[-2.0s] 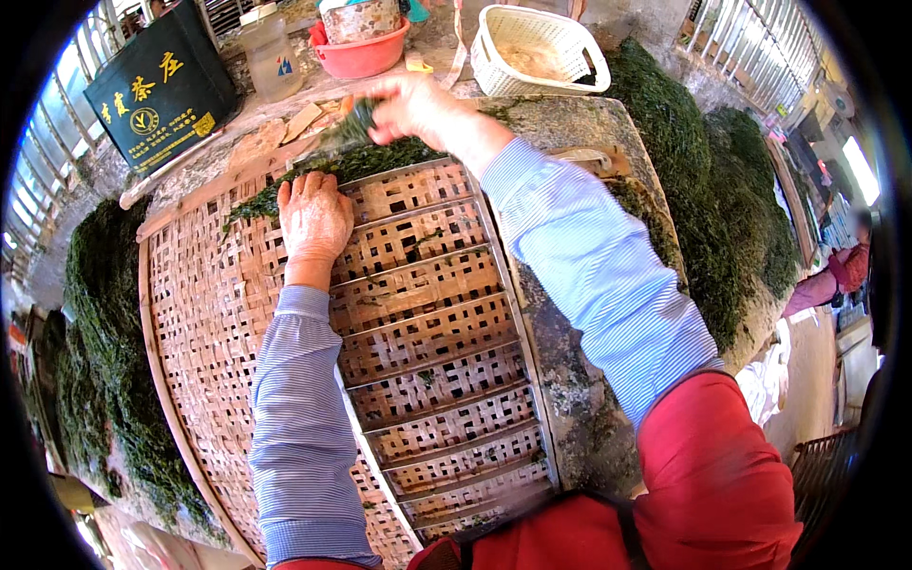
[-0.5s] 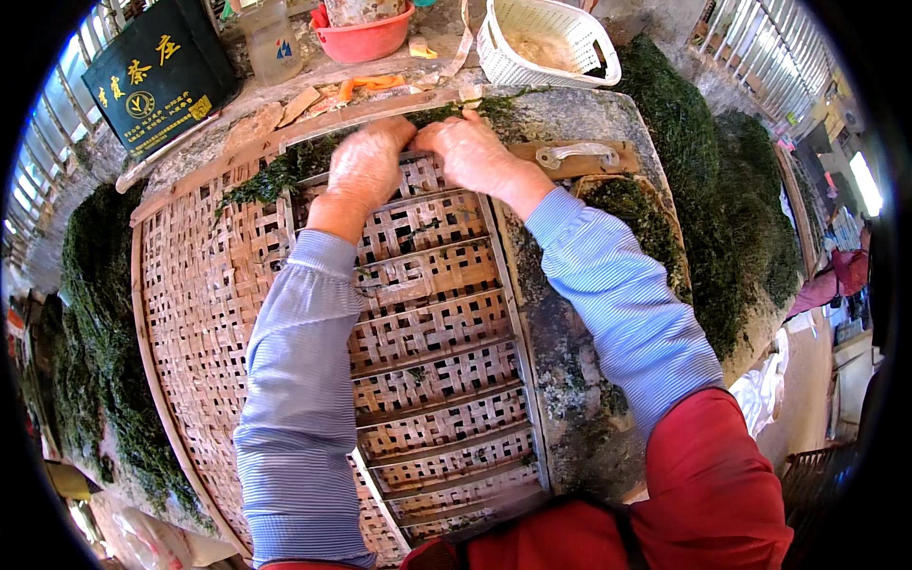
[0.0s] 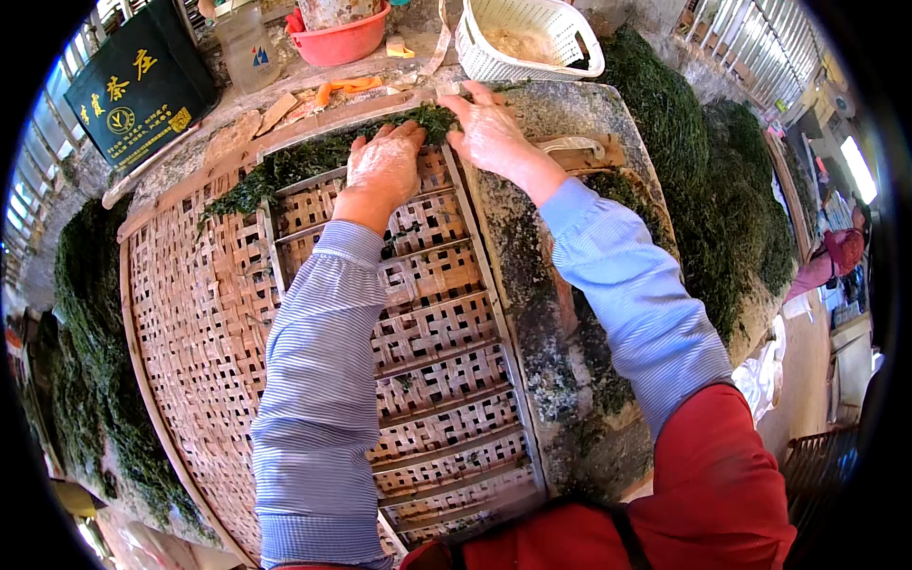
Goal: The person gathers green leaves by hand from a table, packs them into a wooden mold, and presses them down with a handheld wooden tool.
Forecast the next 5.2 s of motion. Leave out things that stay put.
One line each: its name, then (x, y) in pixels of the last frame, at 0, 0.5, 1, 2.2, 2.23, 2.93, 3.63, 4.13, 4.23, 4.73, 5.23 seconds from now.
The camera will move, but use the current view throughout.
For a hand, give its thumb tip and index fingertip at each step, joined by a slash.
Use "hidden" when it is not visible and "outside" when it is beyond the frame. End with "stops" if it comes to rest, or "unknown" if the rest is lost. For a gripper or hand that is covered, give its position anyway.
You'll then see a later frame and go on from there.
bunch of long green leaves: (335, 150) (311, 158) (359, 139) (381, 133) (369, 134) (377, 132) (386, 133) (364, 138) (362, 139) (361, 144) (372, 136)
handful of green leaf bits: hidden hidden hidden hidden hidden hidden hidden hidden (605, 186) (359, 110) hidden
left hand: (402, 167)/(420, 131) (401, 162)/(414, 137) (253, 173)/(257, 136) (276, 172)/(274, 160) (273, 170)/(273, 158) (273, 205)/(281, 175) (318, 164)/(319, 156) (335, 193)/(334, 158) (335, 195)/(333, 159) (338, 195)/(326, 157) (335, 185)/(346, 136)
right hand: (456, 137)/(449, 103) (387, 109)/(375, 104) (314, 191)/(293, 169) (316, 173)/(318, 164) (318, 179)/(317, 168) (331, 186)/(311, 160) (343, 190)/(332, 167) (615, 189)/(628, 182) (611, 184)/(616, 175) (390, 89)/(387, 84) (605, 204)/(605, 193)

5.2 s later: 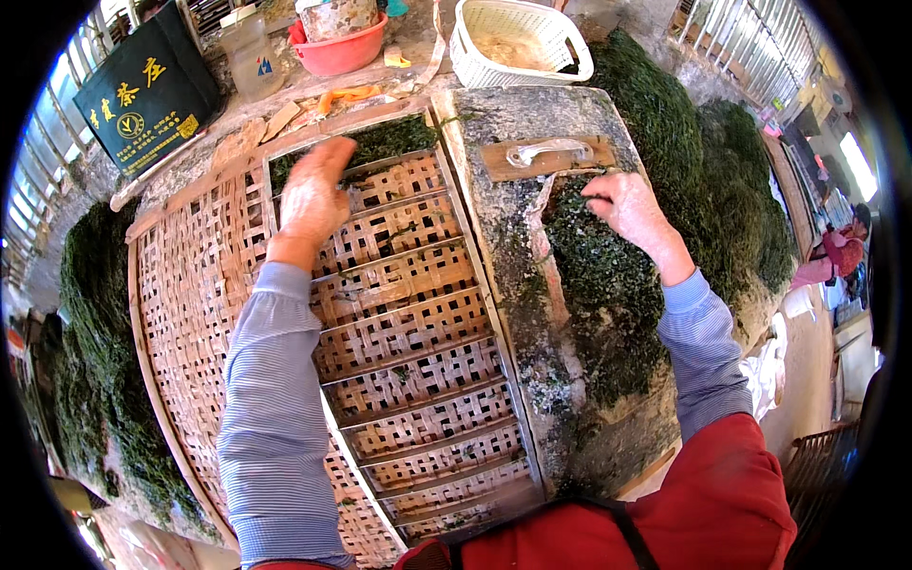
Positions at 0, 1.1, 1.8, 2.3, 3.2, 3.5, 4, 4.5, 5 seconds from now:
wooden press with metal handle: (547, 155) (547, 155) (547, 155) (542, 155) (545, 95) (526, 89) (344, 138) (342, 149) (385, 153)
bunch of long green leaves: (368, 142) (382, 140) (389, 137) (347, 150) (355, 150) (330, 161) (330, 161) hidden hidden
left hand: (334, 189)/(344, 142) (364, 173)/(380, 140) (376, 132)/(374, 121) (416, 159)/(420, 138) (444, 145)/(442, 126) (431, 128)/(428, 127) (251, 139)/(252, 133) (309, 156)/(293, 131) (293, 158)/(265, 134)
right hand: (591, 201)/(592, 191) (538, 152)/(538, 148) (431, 121)/(429, 111) (568, 155)/(561, 142) (562, 92)/(565, 84) (538, 88)/(543, 79) (358, 129)/(349, 117) (325, 150)/(322, 140) (625, 204)/(636, 167)

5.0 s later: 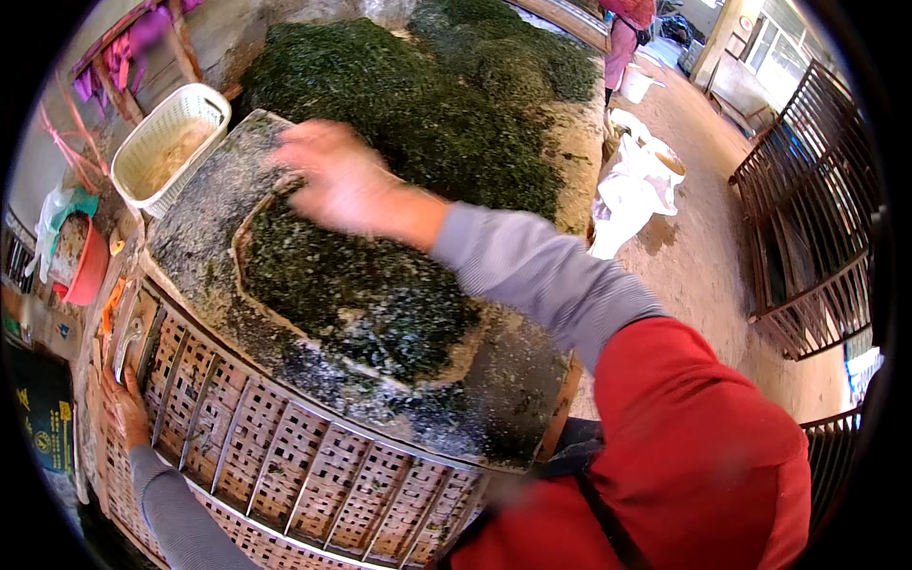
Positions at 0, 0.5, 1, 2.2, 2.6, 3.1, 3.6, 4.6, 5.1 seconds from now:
bunch of long green leaves: hidden (478, 170) (520, 89) (484, 103) (441, 12) (492, 56) (488, 121) (532, 19) (530, 216)
left hand: (127, 366)/(103, 363) (228, 284)/(209, 267) (455, 11)/(477, 36) (423, 34)/(426, 47) outside (447, 22)/(478, 32) (471, 57)/(474, 65) outside (551, 180)/(547, 186)
right hand: (308, 200)/(286, 166) (479, 172)/(471, 167) (518, 45)/(509, 38) (537, 88)/(530, 80) (522, 72)/(514, 70) outside (492, 178)/(491, 182) (505, 195)/(500, 187) (545, 166)/(499, 196)

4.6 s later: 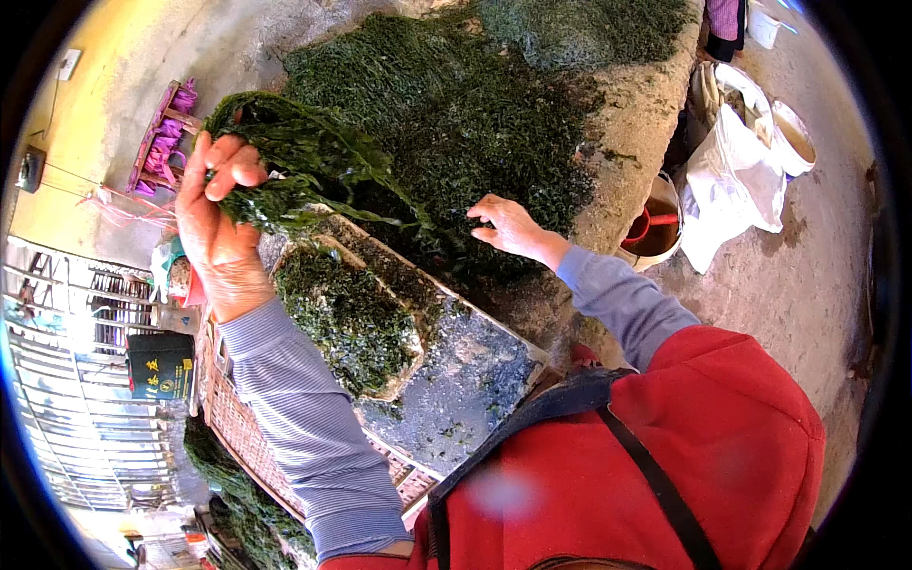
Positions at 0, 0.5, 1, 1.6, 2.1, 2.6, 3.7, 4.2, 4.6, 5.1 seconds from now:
bunch of long green leaves: (292, 157) (401, 309) (261, 334) (250, 332) (244, 352) (245, 350) (245, 341) (241, 357) (237, 366) (246, 343)
handful of green leaf bits: hidden hidden hidden hidden hidden hidden (235, 286) (242, 341) hidden hidden
left hand: (222, 139)/(231, 145) (382, 299)/(405, 287) (268, 375)/(267, 365) (242, 364)/(242, 365) (240, 369)/(240, 370) (236, 377)/(231, 370) (247, 370)/(245, 368) (248, 372)/(246, 370) (248, 348)/(240, 333) (243, 367)/(241, 358)
right hand: (470, 231)/(470, 219) (444, 240)/(393, 278) (260, 267)/(260, 280) (245, 257)/(251, 251) (244, 338)/(250, 336) (250, 348)/(255, 337) (221, 291)/(219, 283) (248, 338)/(242, 336) (246, 318)/(241, 323) (255, 319)/(255, 319)

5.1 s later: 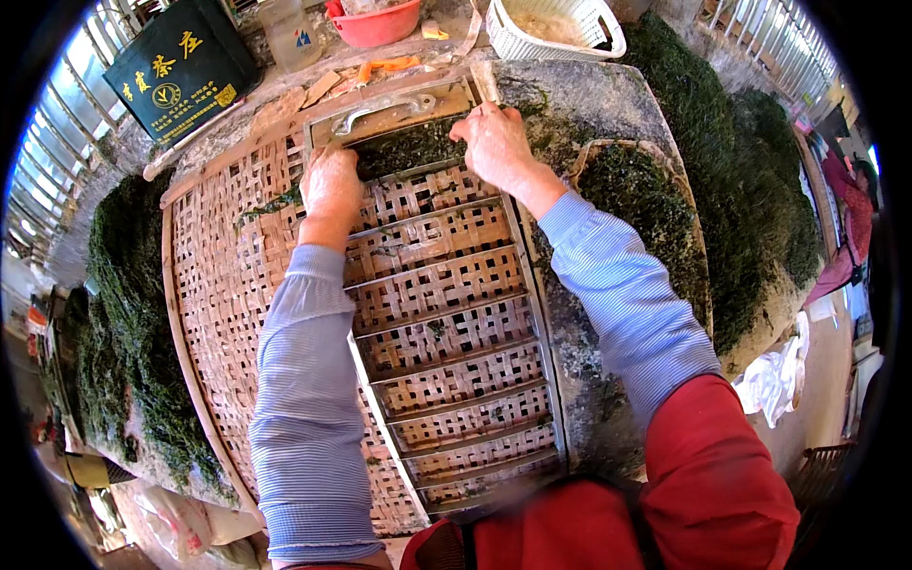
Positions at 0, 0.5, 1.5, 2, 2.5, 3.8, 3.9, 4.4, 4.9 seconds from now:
bunch of long green leaves: (403, 148) (404, 150) (382, 157) (362, 165) (414, 145) (406, 144) (411, 148) (423, 141) (411, 147)
left hand: (351, 173)/(358, 159) (358, 188)/(362, 166) (454, 177)/(468, 133) (450, 169)/(458, 141) (367, 163)/(366, 160) (327, 156)/(335, 150) (367, 135)/(375, 124) (315, 174)/(316, 160) (344, 197)/(351, 170)
right hand: (473, 140)/(461, 138) (477, 147)/(459, 143) (490, 130)/(482, 110) (443, 130)/(447, 126) (490, 167)/(472, 119) (348, 212)/(336, 196) (347, 211)/(335, 195) (367, 193)/(369, 189) (608, 160)/(622, 150)

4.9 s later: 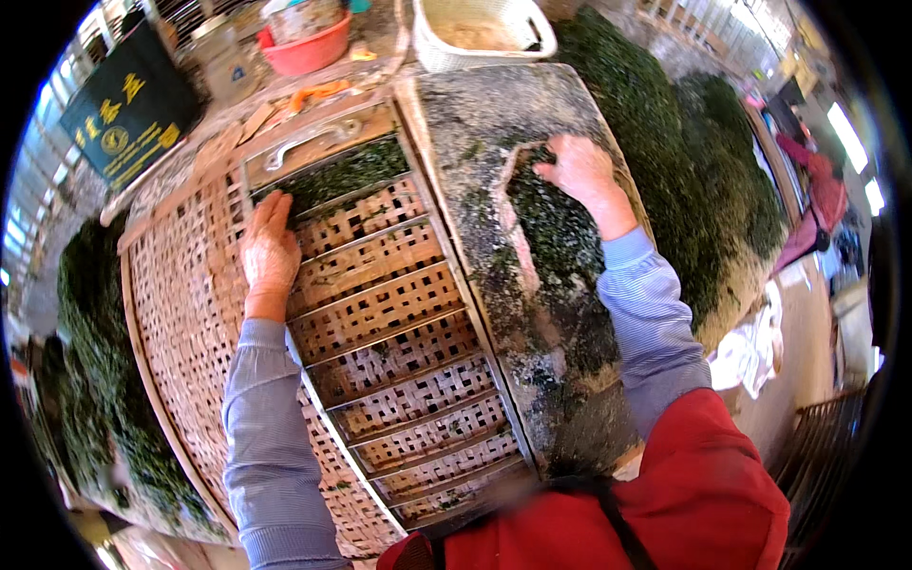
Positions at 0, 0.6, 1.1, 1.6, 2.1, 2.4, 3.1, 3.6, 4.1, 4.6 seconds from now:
wooden press with metal handle: (316, 147) (316, 147) (316, 147) (316, 147) (316, 147) (316, 147) (316, 147) (299, 147) (313, 182) (315, 187)
bunch of long green leaves: (335, 177) (323, 187) (344, 174) (316, 182) (316, 183) (357, 163) (334, 179) (342, 180) hidden hidden
handful of green leaf bits: (542, 160) (316, 162) hidden hidden hidden hidden hidden hidden hidden hidden
left hand: (277, 234)/(281, 207) (288, 209)/(282, 202) (309, 200)/(313, 188) (303, 221)/(318, 197) (344, 205)/(370, 179) (372, 179)/(354, 177) (300, 217)/(323, 184) (315, 195)/(307, 189) (302, 215)/(273, 169) (295, 207)/(265, 169)
right hand: (532, 162)/(546, 150) (341, 154)/(325, 144) (424, 161)/(411, 150) (333, 174)/(329, 174) (422, 185)/(407, 157) (431, 193)/(435, 177) (386, 175)/(365, 158) (306, 148)/(308, 126) (312, 191)/(317, 157) (347, 190)/(350, 139)

